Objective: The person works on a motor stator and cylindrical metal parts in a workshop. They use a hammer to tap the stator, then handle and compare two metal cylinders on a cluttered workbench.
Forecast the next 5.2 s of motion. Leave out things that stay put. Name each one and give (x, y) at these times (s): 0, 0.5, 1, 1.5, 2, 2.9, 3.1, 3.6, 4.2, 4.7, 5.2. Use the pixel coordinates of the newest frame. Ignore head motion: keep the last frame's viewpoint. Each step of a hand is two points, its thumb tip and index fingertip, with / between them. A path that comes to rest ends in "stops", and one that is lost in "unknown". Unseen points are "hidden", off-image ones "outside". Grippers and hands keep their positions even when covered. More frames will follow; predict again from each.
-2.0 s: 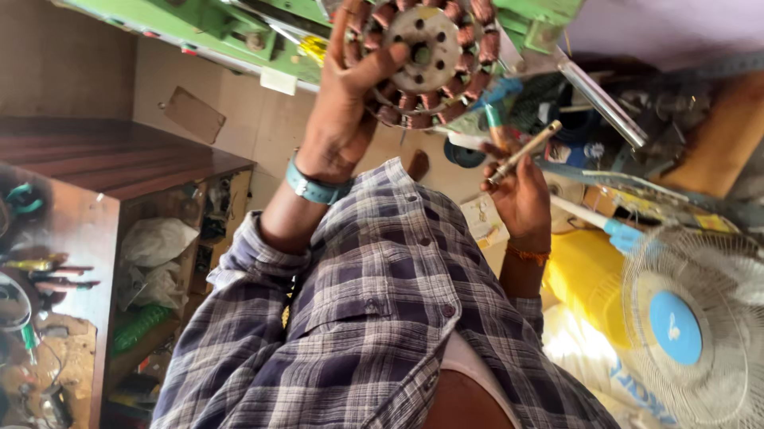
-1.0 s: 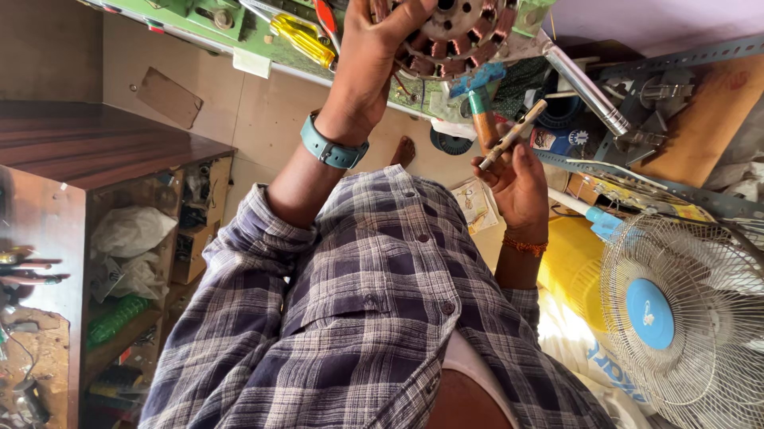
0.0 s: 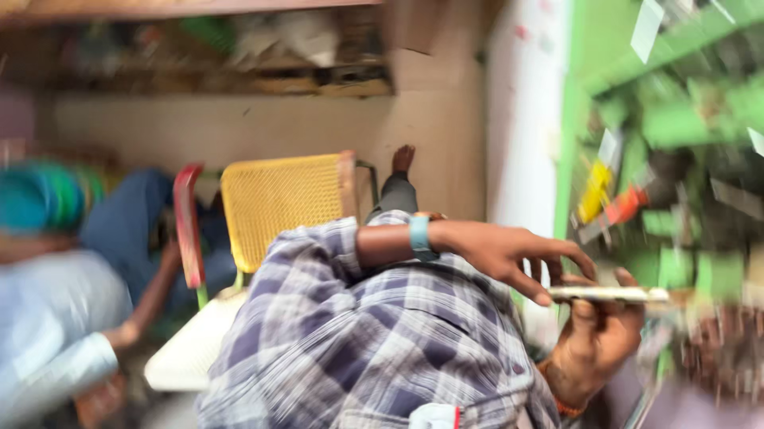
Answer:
worn steel shaft with holes: (606, 293) (477, 68) outside (332, 27) (170, 396) outside outside outside outside outside outside
left hand: (553, 308)/(598, 279) (426, 92)/(447, 45) (357, 5)/outside (334, 44)/(326, 23) (209, 390)/(210, 363) outside outside outside outside outside outside
right hand: (584, 295)/(618, 276) (468, 92)/(484, 65) outside outside (281, 122)/(284, 131) (201, 343)/(201, 339) (197, 364)/(198, 360) outside outside outside outside

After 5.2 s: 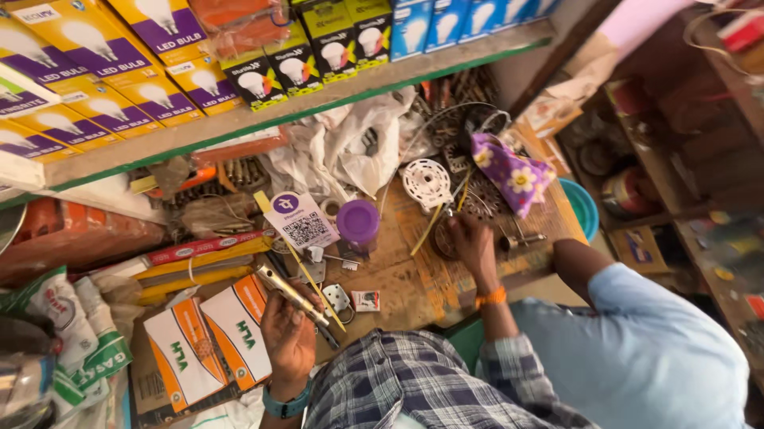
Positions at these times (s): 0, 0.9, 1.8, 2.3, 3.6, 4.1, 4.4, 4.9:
worn steel shaft with holes: (292, 296) (291, 251) (321, 258) (342, 289) (411, 221) (412, 222) (408, 227) (365, 234)
brass-coloured shaft with holes: hidden hidden (464, 154) (444, 226) (422, 217) (423, 219) (427, 215) hidden
left hand: (298, 313)/(296, 285) (300, 266)/(293, 243) (333, 274)/(326, 249) (350, 306)/(347, 278) (409, 238)/(408, 208) (410, 241)/(409, 210) (404, 244)/(407, 215) (364, 247)/(367, 221)
right hand: (454, 221)/(455, 222) (453, 91)/(450, 89) (466, 172)/(458, 170) (455, 244)/(440, 236) (431, 246)/(424, 222) (430, 249)/(423, 224) (444, 237)/(440, 218) (461, 101)/(468, 98)

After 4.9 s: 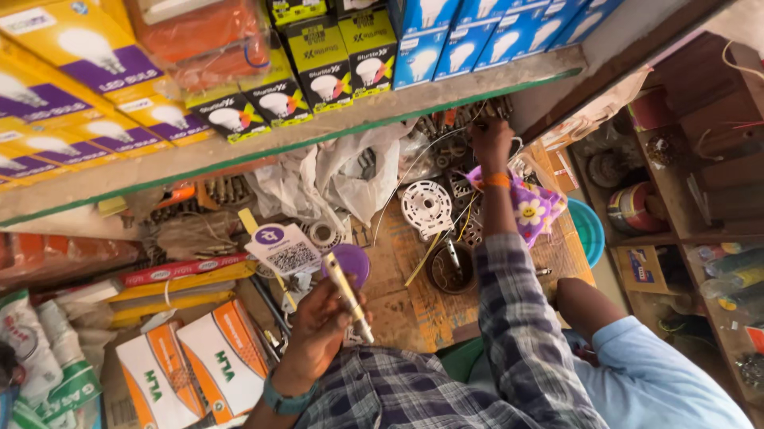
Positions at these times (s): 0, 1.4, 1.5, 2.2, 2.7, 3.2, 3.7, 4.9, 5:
worn steel shaft with holes: (349, 297) (326, 277) (352, 285) (372, 283) stops
brass-coloured shaft with holes: hidden (541, 177) (526, 194) (382, 276) stops
left hand: (346, 317)/(353, 278) (337, 298)/(332, 262) (361, 300)/(357, 279) (372, 308)/(364, 259) (372, 313)/(363, 263) (368, 317)/(358, 265) (368, 319)/(359, 265) (365, 312)/(358, 262) (364, 311)/(359, 260)
right hand: (469, 123)/(476, 119) (537, 202)/(534, 195) (522, 220)/(520, 212) (394, 324)/(398, 287) (395, 330)/(398, 290) (397, 330)/(394, 291) (395, 328)/(394, 290) (391, 327)/(389, 287) (396, 326)/(388, 286)

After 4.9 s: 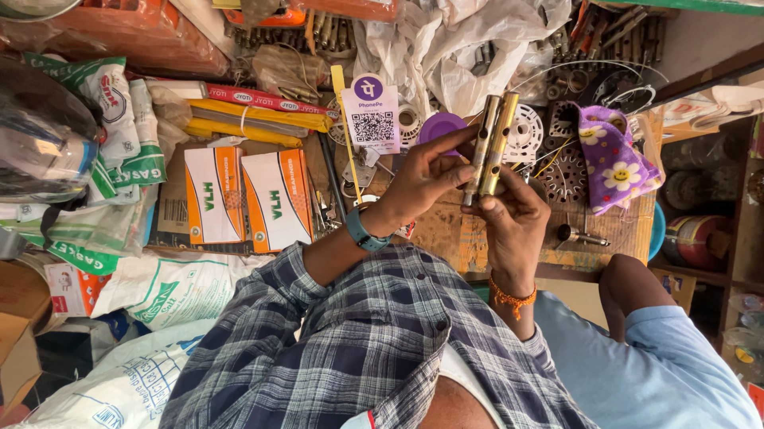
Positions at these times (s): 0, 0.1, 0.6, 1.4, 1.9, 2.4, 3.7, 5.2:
worn steel shaft with holes: (481, 150) (481, 150) (457, 177) (433, 132) (441, 136) (419, 120) (355, 139) (410, 197)
brass-coloured shaft with holes: (499, 147) (504, 147) (644, 94) hidden hidden hidden hidden hidden
brass-coloured shaft with holes: hidden hidden hidden hidden hidden hidden (530, 206) (464, 229)
left hand: (472, 174)/(480, 125) (471, 172)/(478, 126) (452, 195)/(464, 157) (435, 147)/(435, 118) (442, 152)/(445, 124) (423, 134)/(421, 108) (369, 160)/(357, 128) (411, 216)/(418, 185)
right hand: (490, 198)/(495, 166) (497, 198)/(495, 164) (638, 125)/(638, 113) (654, 40)/(666, 35) (673, 61)/(668, 71) (667, 56)/(670, 52) (557, 187)/(546, 179) (472, 250)/(459, 233)

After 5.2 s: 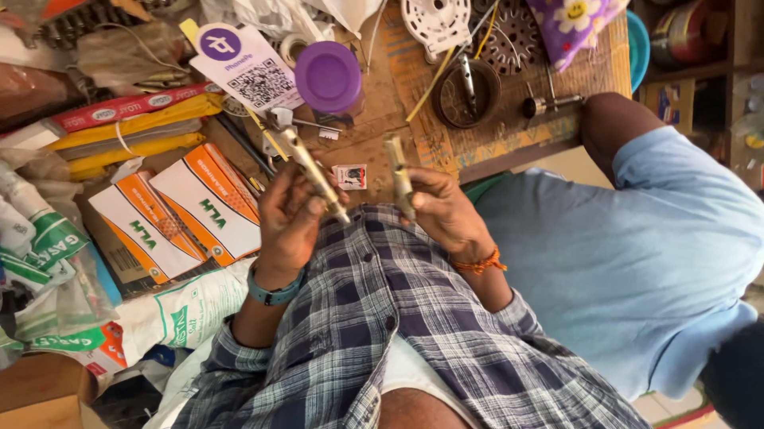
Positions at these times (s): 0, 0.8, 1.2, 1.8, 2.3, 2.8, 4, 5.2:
worn steel shaft with holes: (315, 175) (302, 192) (299, 194) (293, 184) (294, 182) (291, 180) (294, 180) (295, 165)
brass-coloured shaft with holes: (400, 176) (332, 188) (326, 186) (324, 176) (322, 174) (321, 172) (322, 170) (317, 168)
shiny silver shaft: (467, 79) (467, 79) (484, 80) (532, 45) (544, 45) (545, 37) (536, 24) outside
left hand: (324, 199)/(321, 153) (310, 214)/(317, 166) (301, 216)/(309, 168) (300, 205)/(304, 161) (299, 204)/(303, 157) (296, 203)/(301, 156) (299, 202)/(303, 154) (293, 195)/(302, 146)
right hand: (416, 199)/(398, 181) (469, 104)/(464, 98) (480, 80)/(483, 73) (530, 59)/(541, 19) (530, 59)/(548, 15) (541, 57)/(536, 23) (518, 69)/(527, 26) (435, 28)/outside

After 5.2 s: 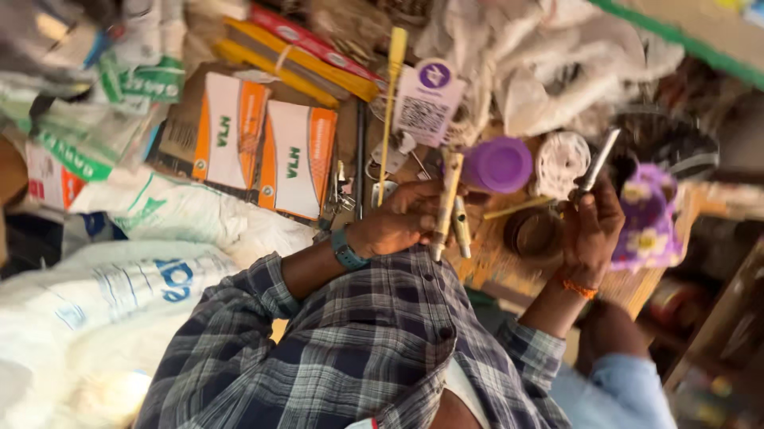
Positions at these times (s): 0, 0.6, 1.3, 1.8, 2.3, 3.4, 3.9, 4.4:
worn steel shaft with holes: (445, 205) (379, 173) (327, 152) (290, 148) (244, 150) (388, 188) (435, 215) (432, 217)
brass-coloured shaft with holes: (460, 219) (399, 179) (346, 156) (309, 147) (259, 148) (457, 218) (451, 209) (447, 212)
shiny silver shaft: (598, 163) (548, 25) outside hidden hidden hidden hidden hidden
left hand: (428, 223)/(459, 196) (371, 190)/(393, 150) (326, 172)/(343, 132) (283, 164)/(297, 130) (243, 166)/(253, 129) (383, 210)/(394, 168) (426, 236)/(439, 190) (427, 233)/(437, 189)
right hand: (585, 192)/(593, 169) (569, 48)/(567, 29) outside outside unknown

